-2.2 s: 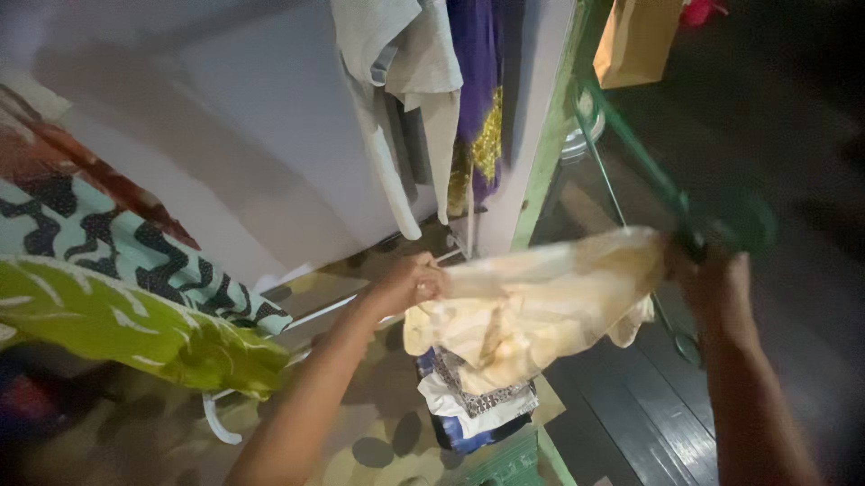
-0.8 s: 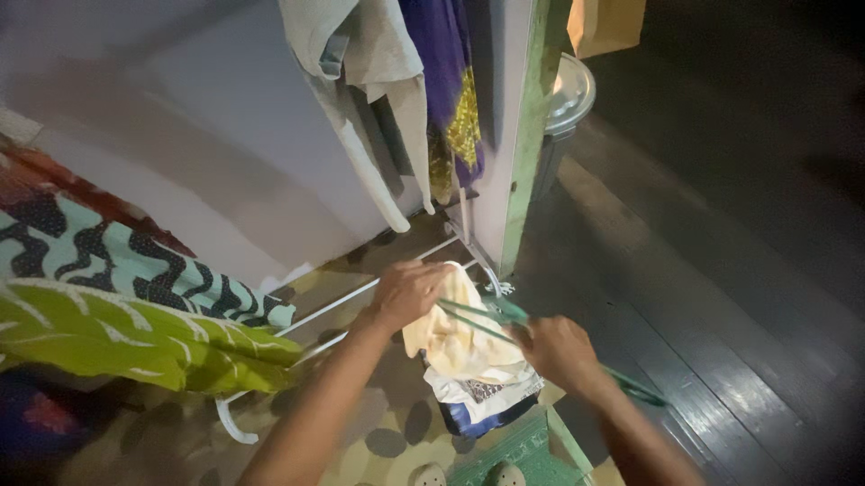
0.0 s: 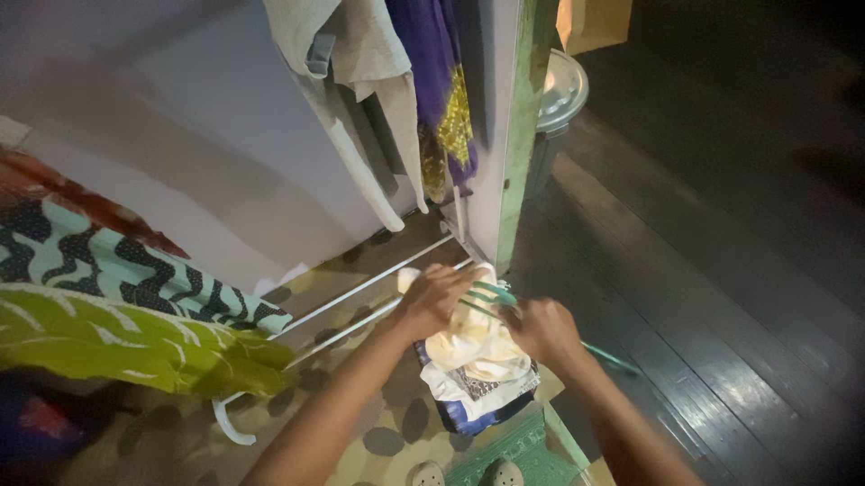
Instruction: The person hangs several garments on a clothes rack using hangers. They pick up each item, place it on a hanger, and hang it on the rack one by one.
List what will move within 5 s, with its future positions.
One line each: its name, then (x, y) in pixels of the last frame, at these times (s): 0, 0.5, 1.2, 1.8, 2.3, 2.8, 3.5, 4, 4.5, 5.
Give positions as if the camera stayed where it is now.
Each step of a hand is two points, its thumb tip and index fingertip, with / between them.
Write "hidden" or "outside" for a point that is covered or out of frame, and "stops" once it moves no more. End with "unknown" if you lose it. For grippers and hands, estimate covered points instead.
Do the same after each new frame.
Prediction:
cream and yellow wavy-striped top: (473, 337) (481, 343) (480, 346) (488, 344) (505, 346) (493, 332) (501, 331) (489, 334) (488, 333) (471, 309)
green plastic hanger: (511, 311) (507, 285) (466, 305) (486, 304) (481, 288) (528, 273) (505, 270) (484, 272) (478, 266) (376, 185)
left hand: (457, 296)/(484, 267) (477, 305)/(493, 280) (438, 315)/(444, 302) (459, 315)/(466, 303) (433, 298)/(435, 274) (372, 287)/(373, 275) (416, 279)/(420, 272) (422, 278)/(425, 268) (408, 271)/(412, 258) (315, 195)/(316, 182)
right hand: (501, 312)/(510, 317) (497, 345)/(504, 330) (570, 326)/(569, 313) (522, 312)/(517, 303) (532, 297)/(532, 286) (580, 281)/(578, 274) (555, 277)/(557, 270) (552, 293)/(547, 267) (605, 290)/(600, 279) (550, 228)/(554, 211)

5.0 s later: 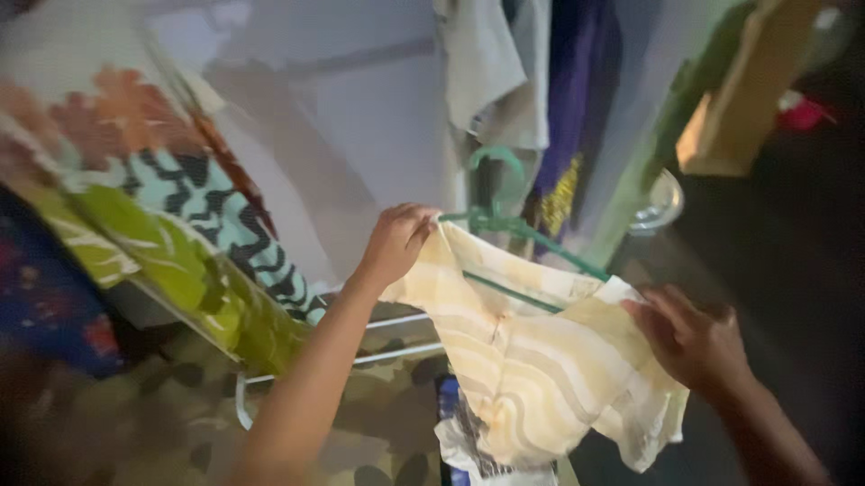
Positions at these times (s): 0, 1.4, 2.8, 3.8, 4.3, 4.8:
cream and yellow wavy-striped top: (534, 364) (321, 122) (316, 142) (272, 80) stops
green plastic hanger: (500, 229) outside outside outside stops
left hand: (433, 224)/(436, 214) outside outside (27, 82)/(4, 60) outside outside
right hand: (633, 312)/(640, 298) outside outside (87, 34)/(98, 25) outside outside

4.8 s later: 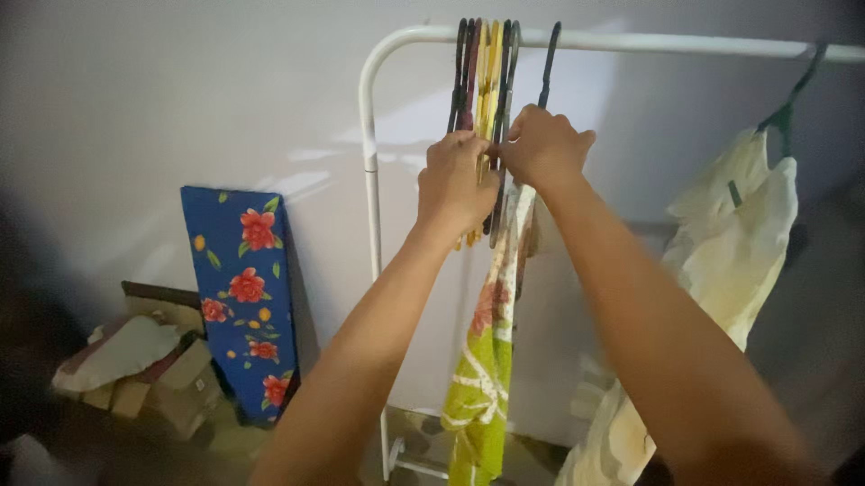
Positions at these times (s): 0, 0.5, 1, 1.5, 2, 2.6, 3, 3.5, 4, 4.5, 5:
silver-gray hanger: (504, 128) (525, 120) (617, 143) hidden outside outside outside outside outside outside outside
left hand: (492, 176)/(487, 152) (496, 175)/(494, 156) (506, 159)/(505, 131) (628, 175)/(644, 181) outside outside outside outside outside outside outside
right hand: (487, 152)/(516, 144) (521, 106)/(536, 91) (576, 55)/(588, 40) outside outside outside outside outside outside outside outside

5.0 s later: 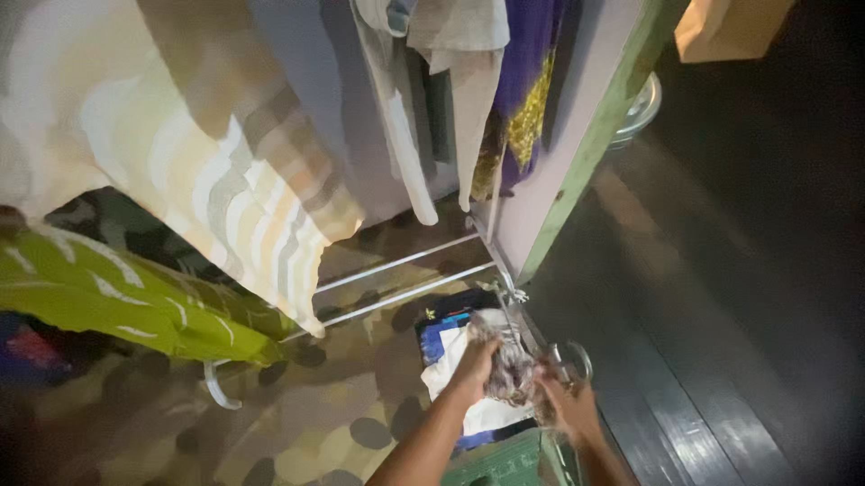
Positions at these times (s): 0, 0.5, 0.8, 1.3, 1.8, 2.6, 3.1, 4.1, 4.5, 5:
silver-gray hanger: (543, 367) (518, 314) (506, 289) (554, 297) (513, 289) (551, 259) (512, 292) (538, 347) (507, 290) (622, 312)
brown and white patterned top: (507, 364) (477, 348) (489, 365) (483, 368) (471, 356) (490, 331) (448, 376) (484, 374) (500, 378) (498, 347)
left hand: (496, 334)/(501, 345) (471, 305)/(466, 298) (469, 329)/(471, 306) (461, 332)/(457, 323) (490, 304)/(496, 280) (444, 351)/(453, 334) (430, 380)/(431, 373) (447, 289)/(453, 293) (498, 357)/(487, 318) (400, 274)/(415, 264)
right hand: (539, 373)/(551, 354) (512, 332)/(517, 318) (502, 309)/(494, 305) (544, 317)/(537, 319) (492, 319)/(501, 292) (526, 281)/(538, 260) (509, 314)/(503, 296) (537, 372)/(532, 368) (506, 327)/(518, 289) (623, 311)/(628, 302)

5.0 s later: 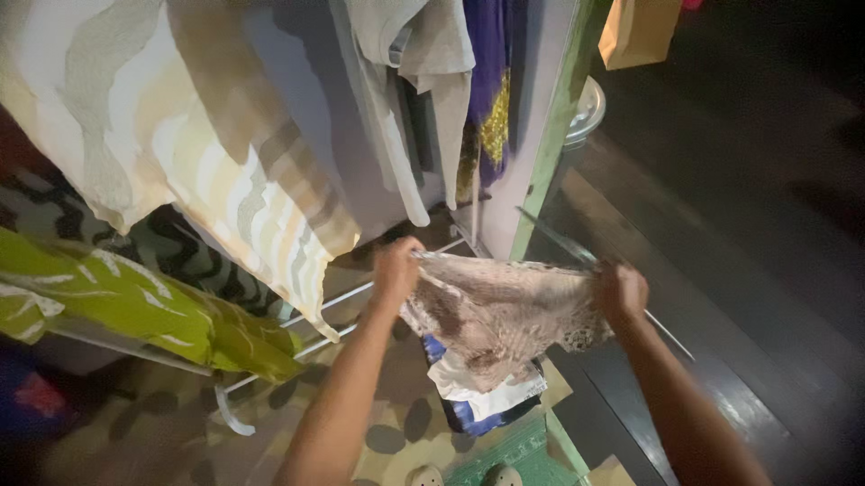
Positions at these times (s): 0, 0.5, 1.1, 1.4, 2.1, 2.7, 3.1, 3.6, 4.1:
silver-gray hanger: (595, 267) (616, 273) (562, 317) (509, 298) (526, 293) (493, 287) (467, 287) (477, 289) (456, 275)
brown and white patterned top: (500, 313) (494, 316) (471, 341) (493, 349) (487, 348) (486, 345) (491, 338) (496, 341) (495, 333)
left hand: (413, 260)/(424, 250) (407, 275)/(424, 277) (449, 294)/(468, 272) (476, 304)/(487, 290) (497, 300)/(502, 292) (472, 293)/(472, 291) (446, 294)/(440, 285) (449, 294)/(451, 287) (424, 286)/(429, 281)
right hand: (595, 266)/(598, 260) (613, 283)/(618, 279) (579, 325)/(572, 325) (517, 306)/(515, 293) (509, 337)/(523, 334) (547, 351)/(564, 326) (594, 319)/(588, 320) (545, 301)/(539, 297) (569, 295)/(572, 298)

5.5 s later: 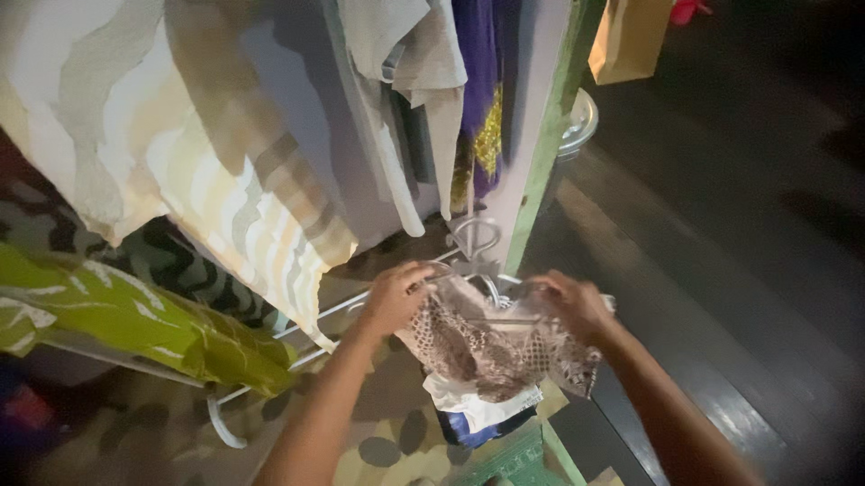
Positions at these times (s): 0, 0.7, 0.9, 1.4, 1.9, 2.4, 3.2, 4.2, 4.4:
cream and yellow wavy-striped top: (182, 155) (182, 155) (182, 155) (182, 155) (182, 155) (182, 155) (182, 155) (189, 128) (198, 119)
silver-gray hanger: (480, 271) (532, 250) (508, 253) (478, 234) (477, 245) (511, 227) (427, 130) outside outside
brown and white patterned top: (489, 344) (497, 335) (503, 335) (481, 327) (476, 329) (496, 331) (476, 290) (272, 80) (259, 70)
left hand: (431, 286)/(431, 268) (373, 273)/(379, 265) (406, 282)/(406, 256) (406, 259)/(402, 251) (404, 262)/(401, 251) (396, 258)/(396, 244) (331, 163)/(333, 153) outside outside
right hand: (539, 293)/(532, 284) (593, 276)/(586, 264) (576, 276)/(566, 265) (599, 287)/(598, 282) (586, 265)/(586, 246) (559, 240)/(550, 233) (485, 176)/(480, 156) outside outside

